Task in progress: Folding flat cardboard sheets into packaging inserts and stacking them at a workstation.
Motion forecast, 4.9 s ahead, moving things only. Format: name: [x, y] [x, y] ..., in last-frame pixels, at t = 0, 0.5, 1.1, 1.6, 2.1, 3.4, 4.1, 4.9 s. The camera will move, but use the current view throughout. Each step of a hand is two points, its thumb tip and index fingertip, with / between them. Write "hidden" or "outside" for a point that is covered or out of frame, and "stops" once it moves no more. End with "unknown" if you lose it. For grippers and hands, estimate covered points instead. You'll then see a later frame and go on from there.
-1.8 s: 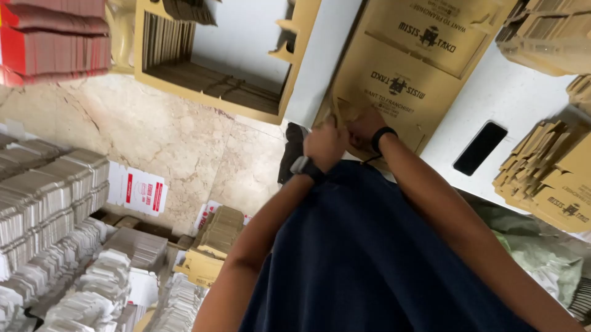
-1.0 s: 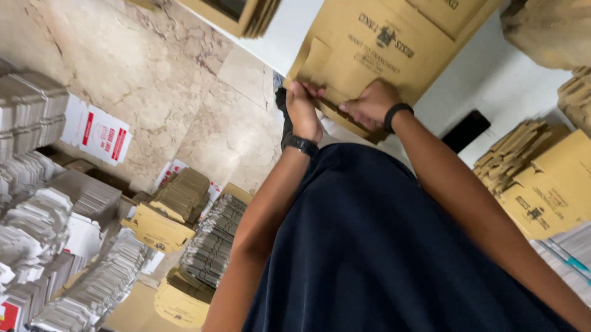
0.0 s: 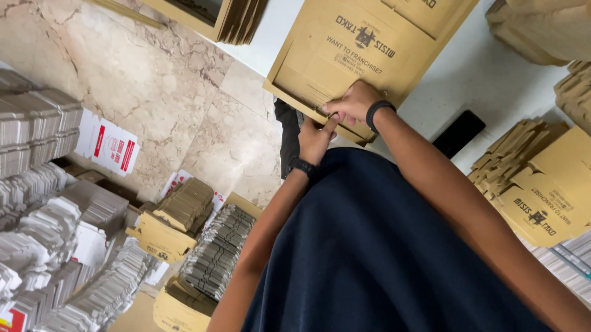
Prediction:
bunch of brown cardboard cut-out frames: [379, 26] [375, 19] [385, 8] [387, 7] [373, 11] [372, 19] [382, 12] [381, 3]
left hand: [339, 115]/[327, 117] [330, 113]/[324, 122] [335, 115]/[323, 120] [366, 106]/[389, 76] [345, 125]/[396, 76] [318, 20]/[304, 25] [327, 2]/[306, 11] outside
right hand: [323, 111]/[337, 119] [324, 111]/[339, 118] [348, 93]/[352, 110] [363, 132]/[352, 141] [345, 136]/[329, 142] [314, 35]/[315, 55] [327, 23]/[325, 41] [327, 28]/[324, 40]

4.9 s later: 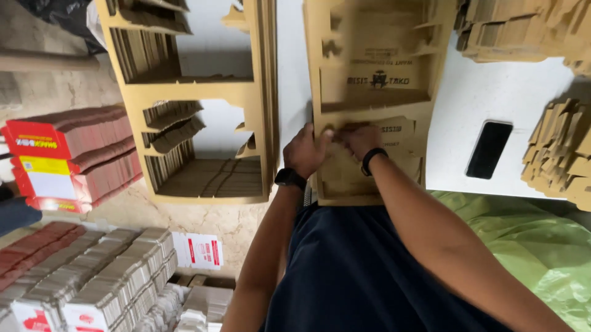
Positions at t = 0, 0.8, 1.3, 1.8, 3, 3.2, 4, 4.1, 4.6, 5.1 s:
left hand: [328, 132]/[313, 130] [325, 156]/[320, 153] [336, 161]/[325, 154] [331, 167]/[319, 166] [339, 161]/[342, 165] [335, 156]/[334, 155] [334, 163]/[325, 161] [339, 163]/[326, 162] [347, 152]/[334, 143] [345, 147]/[337, 149]
right hand: [342, 141]/[344, 151] [334, 163]/[345, 175] [337, 158]/[342, 167] [346, 174]/[353, 186] [338, 162]/[349, 173] [338, 160]/[350, 170] [345, 158]/[350, 167] [345, 172]/[358, 182] [350, 182]/[361, 185] [346, 182]/[356, 188]

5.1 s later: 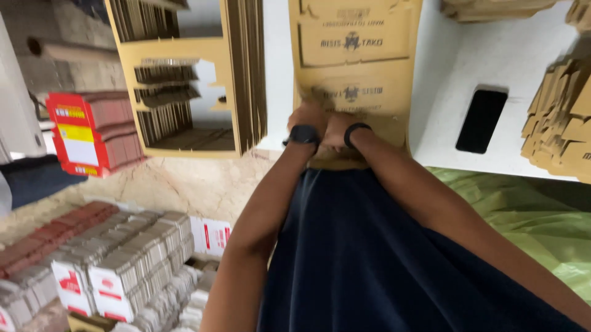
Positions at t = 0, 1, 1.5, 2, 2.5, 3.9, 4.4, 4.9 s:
bunch of brown cardboard cut-out frames: [354, 70] [352, 74] [353, 62] [356, 66] [337, 79] [336, 75] [333, 72] [333, 69]
left hand: [319, 111]/[314, 115] [315, 101]/[313, 95] [321, 98]/[313, 81] [311, 109]/[299, 94] [371, 102]/[323, 58] [369, 111]/[329, 68] [369, 112]/[333, 71] [372, 109]/[327, 70]
right hand: [319, 145]/[328, 151] [321, 108]/[327, 120] [318, 113]/[319, 117] [405, 93]/[421, 89] [378, 103]/[380, 102] [377, 115]/[389, 105] [369, 113]/[377, 94] [372, 115]/[380, 105]

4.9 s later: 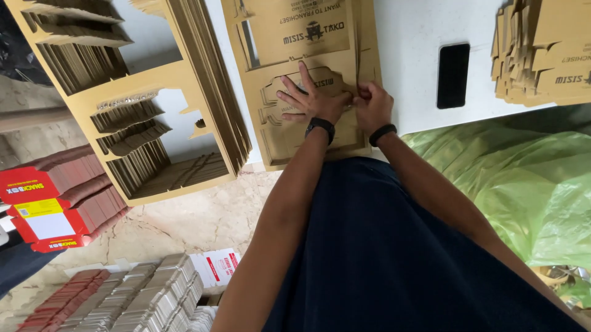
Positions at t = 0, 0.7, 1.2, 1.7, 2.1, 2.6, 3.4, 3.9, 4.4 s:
left hand: [352, 92]/[299, 64] [349, 98]/[298, 60] [350, 99]/[300, 60] [343, 101]/[297, 59] [342, 107]/[299, 61] [350, 100]/[300, 61] [348, 114]/[317, 63] [348, 117]/[328, 71] [347, 117]/[337, 75]
right hand: [354, 97]/[359, 86] [358, 107]/[362, 104] [350, 113]/[366, 109] [355, 108]/[356, 109] [351, 109]/[356, 111] [349, 113]/[361, 114] [353, 96]/[358, 107] [358, 95]/[368, 106] [332, 77]/[343, 88]

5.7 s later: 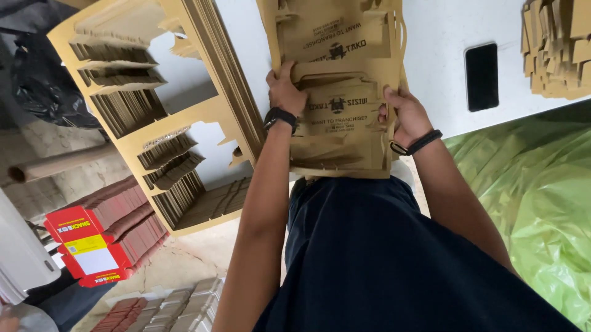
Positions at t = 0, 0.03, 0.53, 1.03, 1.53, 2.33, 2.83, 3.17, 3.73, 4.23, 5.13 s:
bunch of brown cardboard cut-out frames: [338, 68] [338, 68] [338, 73] [340, 77] [339, 73] [374, 68] [440, 74] [349, 156] [118, 223] [51, 182] [187, 121]
left hand: [301, 93]/[292, 61] [299, 92]/[293, 64] [217, 33]/[208, 9] [305, 105]/[295, 70] [294, 94]/[290, 68] [340, 87]/[352, 53] [386, 131]/[403, 84] [265, 243]/[219, 228] [68, 280]/[6, 264] outside [158, 150]/[147, 129]
right hand: [386, 90]/[385, 90] [386, 90]/[385, 91] [385, 93]/[385, 101] [384, 92]/[390, 92] [381, 94]/[378, 100] [401, 99]/[434, 50] [491, 71]/[526, 33] [449, 122]/[491, 65] [213, 199]/[182, 171] [159, 168]/[118, 118] [223, 124]/[223, 96]

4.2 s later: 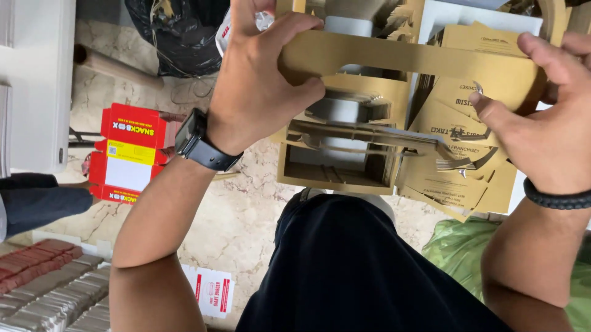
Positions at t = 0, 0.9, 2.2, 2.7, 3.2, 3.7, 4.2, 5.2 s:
bunch of brown cardboard cut-out frames: [406, 59] [351, 89] [357, 82] [357, 82] [357, 82] [357, 82] [357, 82] hidden
single brown cardboard cut-out frame: [471, 120] [471, 120] [466, 125] [456, 125] [474, 120] [557, 101] [473, 60] [356, 85]
stack of brown printed Misis Tako box blanks: [464, 118] [464, 118] [464, 118] [467, 121] [483, 119] [476, 117] stops
left hand: [314, 79]/[316, 28] [306, 99]/[306, 78] [398, 165]/[401, 143] [430, 132]/[413, 110] [467, 124]/[462, 123] [579, 131]/[558, 118] [401, 134]/[386, 108] [286, 103]/[286, 87]
right hand: [473, 99]/[524, 40] [383, 108]/[396, 87] [498, 191]/[506, 186] [503, 168]/[509, 168] [518, 172]/[521, 167] outside outside [413, 127]/[418, 103]

